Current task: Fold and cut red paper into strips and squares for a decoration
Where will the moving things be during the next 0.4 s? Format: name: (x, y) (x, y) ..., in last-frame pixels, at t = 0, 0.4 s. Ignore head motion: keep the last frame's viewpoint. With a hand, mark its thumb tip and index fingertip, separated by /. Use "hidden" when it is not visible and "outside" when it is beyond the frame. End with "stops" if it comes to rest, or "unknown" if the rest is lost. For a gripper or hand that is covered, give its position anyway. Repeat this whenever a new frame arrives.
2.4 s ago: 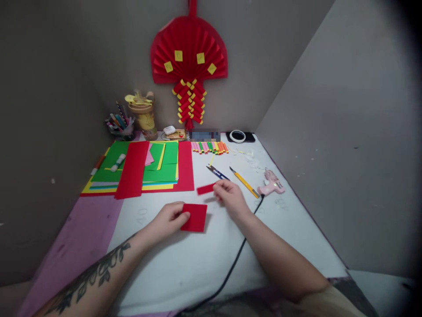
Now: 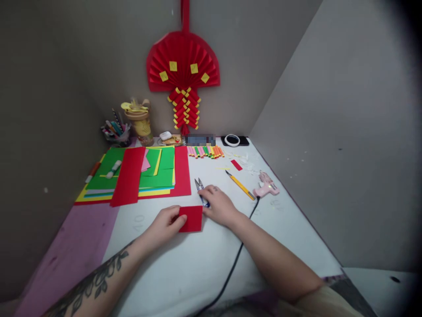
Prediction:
blue thread snips: (202, 193) (207, 178)
right hand: (202, 205)/(199, 195) (222, 179)/(217, 177)

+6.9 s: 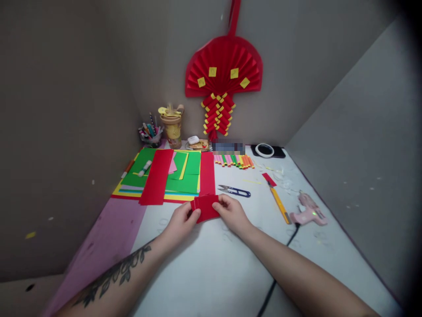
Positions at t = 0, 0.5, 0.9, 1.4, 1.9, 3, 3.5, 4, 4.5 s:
stack of red paper squares: (206, 208) (207, 212) (207, 217) (208, 215) (207, 209) (204, 212) (204, 214) stops
left hand: (200, 210)/(201, 213) (200, 209)/(200, 212) (195, 211)/(193, 218) (184, 199)/(187, 204) (183, 198)/(183, 204) (192, 213)/(196, 214) (193, 218)/(198, 216) (196, 218)/(195, 224) (193, 216)/(193, 221)
right hand: (213, 204)/(217, 207) (211, 208)/(215, 211) (212, 213)/(215, 216) (213, 210)/(217, 213) (215, 207)/(217, 210) (213, 209)/(209, 203) (214, 211)/(210, 206) (209, 215)/(211, 214) (206, 213)/(204, 210)

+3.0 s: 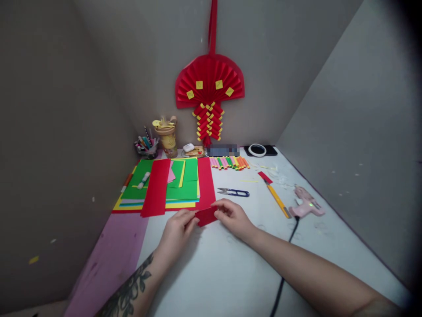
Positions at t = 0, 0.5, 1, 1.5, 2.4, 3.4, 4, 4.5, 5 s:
stack of red paper squares: (206, 216) (207, 217) (207, 219) (205, 218) (191, 175) stops
stack of long red paper strips: (156, 187) (156, 187) (156, 187) (156, 187) (157, 189) (209, 196) (207, 204) (195, 198) (196, 202)
left hand: (195, 219)/(199, 219) (196, 223)/(201, 221) (199, 223)/(199, 229) (196, 221)/(196, 227) (156, 203)/(142, 197) (210, 215)/(210, 203) (219, 214)/(214, 202) (196, 194)/(206, 188) (185, 194)/(209, 194)
right hand: (215, 213)/(210, 207) (215, 214)/(211, 209) (212, 218)/(214, 218) (209, 217)/(206, 215) (194, 171)/(197, 164) (216, 212)/(209, 206) (212, 212)/(208, 197) (213, 214)/(215, 205) (204, 224)/(197, 217)

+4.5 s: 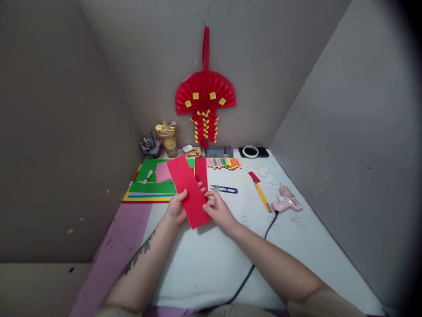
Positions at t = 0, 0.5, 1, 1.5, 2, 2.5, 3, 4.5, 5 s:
stack of long red paper strips: (189, 192) (190, 196) (191, 199) (178, 193) (165, 191) stops
orange paper tube with yellow ends: hidden hidden hidden hidden hidden (238, 162) (201, 171) (195, 173) (195, 173)
left hand: (189, 188)/(199, 184) (181, 189)/(201, 190) (182, 191)/(204, 192) (182, 192)/(186, 186) (169, 188)/(173, 183) stops
right hand: (203, 205)/(205, 198) (194, 212)/(189, 206) (199, 209)/(199, 213) (240, 179)/(240, 183) (213, 172)/(209, 169) (242, 169)/(235, 153) (207, 178)/(199, 158) (197, 182)/(191, 164) (197, 182)/(191, 164)

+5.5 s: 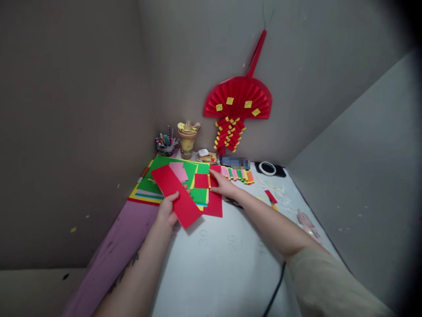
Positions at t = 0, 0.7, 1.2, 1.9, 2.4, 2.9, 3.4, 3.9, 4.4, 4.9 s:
stack of long red paper strips: (177, 196) (200, 207) (200, 203) (201, 204) (201, 205) (200, 204) (202, 206) (203, 207) (203, 205) (201, 192)
orange paper tube with yellow ends: (213, 195) (219, 227) (225, 230) (223, 232) (224, 231) (223, 231) (224, 232) (224, 233) (223, 230) (227, 226)
left hand: (181, 192)/(185, 186) (206, 206)/(212, 201) (208, 209)/(213, 200) (209, 210)/(213, 200) (207, 209)/(214, 201) (207, 208)/(213, 200) (207, 209)/(213, 200) (211, 216)/(212, 198) (212, 213)/(205, 196) (215, 219)/(210, 207)

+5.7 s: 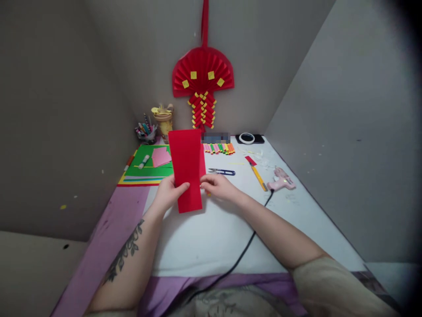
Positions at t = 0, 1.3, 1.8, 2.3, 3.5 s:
stack of long red paper strips: (187, 170) (213, 181) stops
orange paper tube with yellow ends: (207, 192) (231, 196) (232, 197) (228, 200) (228, 201)
left hand: (190, 183)/(188, 177) (217, 192)/(225, 191) (219, 198)/(225, 197) (226, 208)/(229, 205) (226, 209)/(234, 208)
right hand: (203, 186)/(199, 184) (234, 207)/(225, 185) (237, 210)/(224, 185) (230, 216)/(221, 188) (232, 209)/(223, 188)

